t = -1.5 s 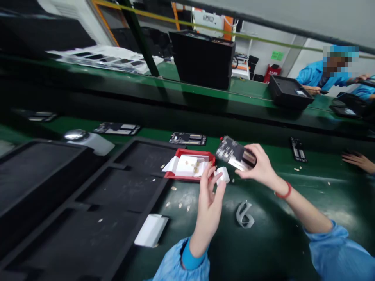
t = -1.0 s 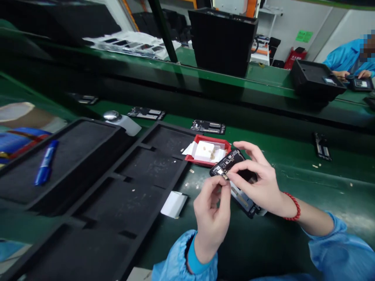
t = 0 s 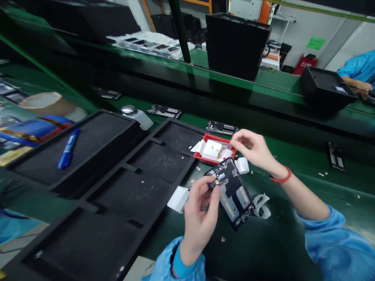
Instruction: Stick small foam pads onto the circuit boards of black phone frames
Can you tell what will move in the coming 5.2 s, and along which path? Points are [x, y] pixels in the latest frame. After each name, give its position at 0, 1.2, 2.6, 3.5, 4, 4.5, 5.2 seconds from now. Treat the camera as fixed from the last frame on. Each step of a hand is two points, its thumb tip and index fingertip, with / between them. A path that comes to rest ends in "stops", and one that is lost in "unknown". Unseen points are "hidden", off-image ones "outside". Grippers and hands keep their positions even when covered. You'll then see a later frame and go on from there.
black phone frame: [231, 193] [232, 196] [233, 190] [222, 204] [243, 200] [242, 196] [243, 213]
curled white strip of foam pads: [261, 206] [261, 206] [261, 206] [261, 206] [267, 216] [263, 206] [262, 208]
left hand: [219, 186]/[217, 178] [224, 187]/[213, 169] [227, 182]/[217, 170] [221, 190]/[224, 187] [254, 196]/[250, 191] [251, 193]/[253, 192] [252, 195]/[252, 197]
right hand: [228, 144]/[230, 150] [232, 181]/[232, 188] [239, 185]/[233, 183] [270, 204]/[259, 189] [260, 193]/[253, 195] [258, 190]/[257, 189] [257, 191]/[255, 196]

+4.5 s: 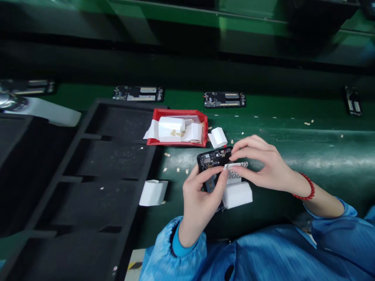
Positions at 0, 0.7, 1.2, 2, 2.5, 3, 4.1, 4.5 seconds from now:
black phone frame: [216, 176] [222, 191] [200, 193] [218, 177] [218, 171] [215, 170] [210, 169] [203, 172]
curled white strip of foam pads: [236, 186] [239, 186] [247, 181] stops
left hand: [226, 170]/[229, 168] [229, 170]/[231, 171] [201, 175]/[188, 153] [207, 179]/[213, 144] [214, 176]/[212, 137] [209, 174]/[209, 139] [203, 175]/[204, 140] [198, 184]/[198, 143]
right hand: [231, 167]/[230, 166] [232, 167]/[232, 171] [227, 179]/[232, 180] [213, 183]/[225, 187] [209, 193]/[228, 192] [210, 188]/[221, 192] [212, 179]/[215, 178] [206, 190]/[203, 198]

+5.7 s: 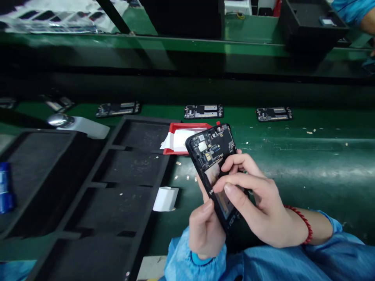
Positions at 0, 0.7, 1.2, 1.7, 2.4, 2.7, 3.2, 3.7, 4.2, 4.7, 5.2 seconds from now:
black phone frame: [218, 175] [301, 135] [355, 108] stops
black phone frame: [274, 114] [274, 114] [279, 113] [233, 158] [236, 172] [235, 172] [206, 190] [206, 189] [202, 192] [196, 193] [193, 192]
left hand: [209, 194]/[216, 162] [234, 160]/[230, 151] [227, 155]/[223, 150] [221, 163]/[213, 148] [206, 170]/[221, 173] [207, 172]/[222, 169] [166, 183]/[162, 169] [181, 173]/[169, 159] [184, 179]/[146, 165] [177, 184]/[130, 174] [187, 178]/[146, 171]

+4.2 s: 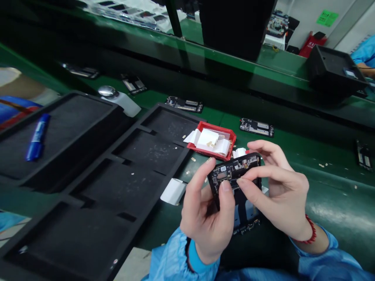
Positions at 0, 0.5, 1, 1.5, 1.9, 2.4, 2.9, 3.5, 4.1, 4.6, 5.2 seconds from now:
black phone frame: hidden hidden [239, 188] [244, 189] [244, 190] [249, 183] [323, 145] [349, 147] stops
black phone frame: [257, 126] [257, 126] [257, 126] [257, 126] [257, 126] [257, 126] [257, 126] [252, 158] [254, 175] [254, 180] [232, 192]
left hand: [225, 178]/[212, 156] [223, 180]/[209, 161] [229, 177]/[215, 162] [229, 176]/[218, 162] [232, 173]/[219, 159] [234, 165]/[224, 147] [219, 162]/[214, 150] [243, 162]/[239, 153] [235, 181]/[239, 175] [237, 182]/[242, 177] [212, 179]/[207, 164]
right hand: [237, 179]/[240, 185] [239, 177]/[241, 186] [239, 181]/[240, 187] [245, 186]/[238, 185] [243, 178]/[245, 175] [255, 181]/[261, 159] [308, 124]/[311, 119] [246, 178]/[259, 145] [241, 174]/[241, 177] [240, 172]/[242, 174] [227, 138]/[228, 143]

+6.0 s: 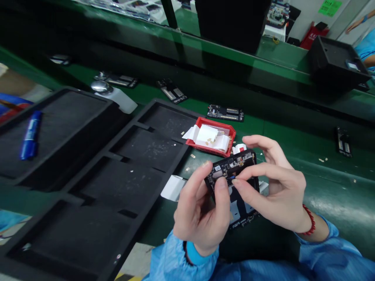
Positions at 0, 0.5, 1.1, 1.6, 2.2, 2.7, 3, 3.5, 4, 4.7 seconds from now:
black phone frame: [236, 187] [238, 186] hidden hidden hidden [328, 148] [339, 140] stops
black phone frame: [226, 113] [226, 113] [226, 113] [226, 113] [226, 113] [226, 113] [226, 113] [226, 113] [259, 120] [266, 168]
curled white strip of foam pads: [264, 187] hidden hidden hidden hidden [262, 197] [265, 186] [270, 194] [260, 210] [260, 210]
left hand: [219, 176]/[206, 161] [221, 179]/[208, 166] [225, 174]/[214, 161] [229, 173]/[213, 158] [231, 160]/[220, 143] [264, 193]/[255, 174] [255, 184]/[249, 175] [256, 187]/[257, 184] [244, 190]/[250, 176] [240, 168]/[229, 161]
right hand: [234, 179]/[237, 184] [236, 175]/[238, 184] [244, 181]/[238, 184] [238, 175]/[243, 177] [249, 168]/[257, 151] unknown

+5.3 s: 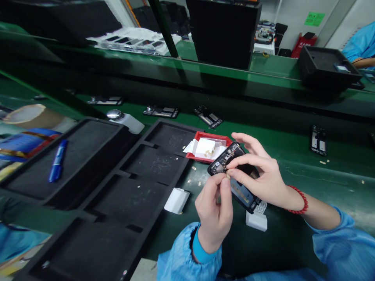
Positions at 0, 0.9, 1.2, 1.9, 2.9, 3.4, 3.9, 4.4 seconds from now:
black phone frame: [236, 177] [230, 175] [228, 176] [223, 194] [225, 192] [225, 191] [227, 191] [218, 191]
left hand: [225, 180]/[231, 181] [224, 187]/[229, 183] [218, 187]/[225, 183] [204, 180]/[194, 166] [211, 185]/[189, 169] [217, 181]/[196, 168] [219, 177]/[202, 161] [218, 181]/[221, 179]
right hand: [227, 171]/[227, 173] [227, 176]/[227, 176] [239, 178]/[235, 185] [234, 148]/[229, 148] [224, 179]/[225, 188] [224, 180]/[224, 188] [222, 173]/[228, 171] [264, 202]/[262, 193]

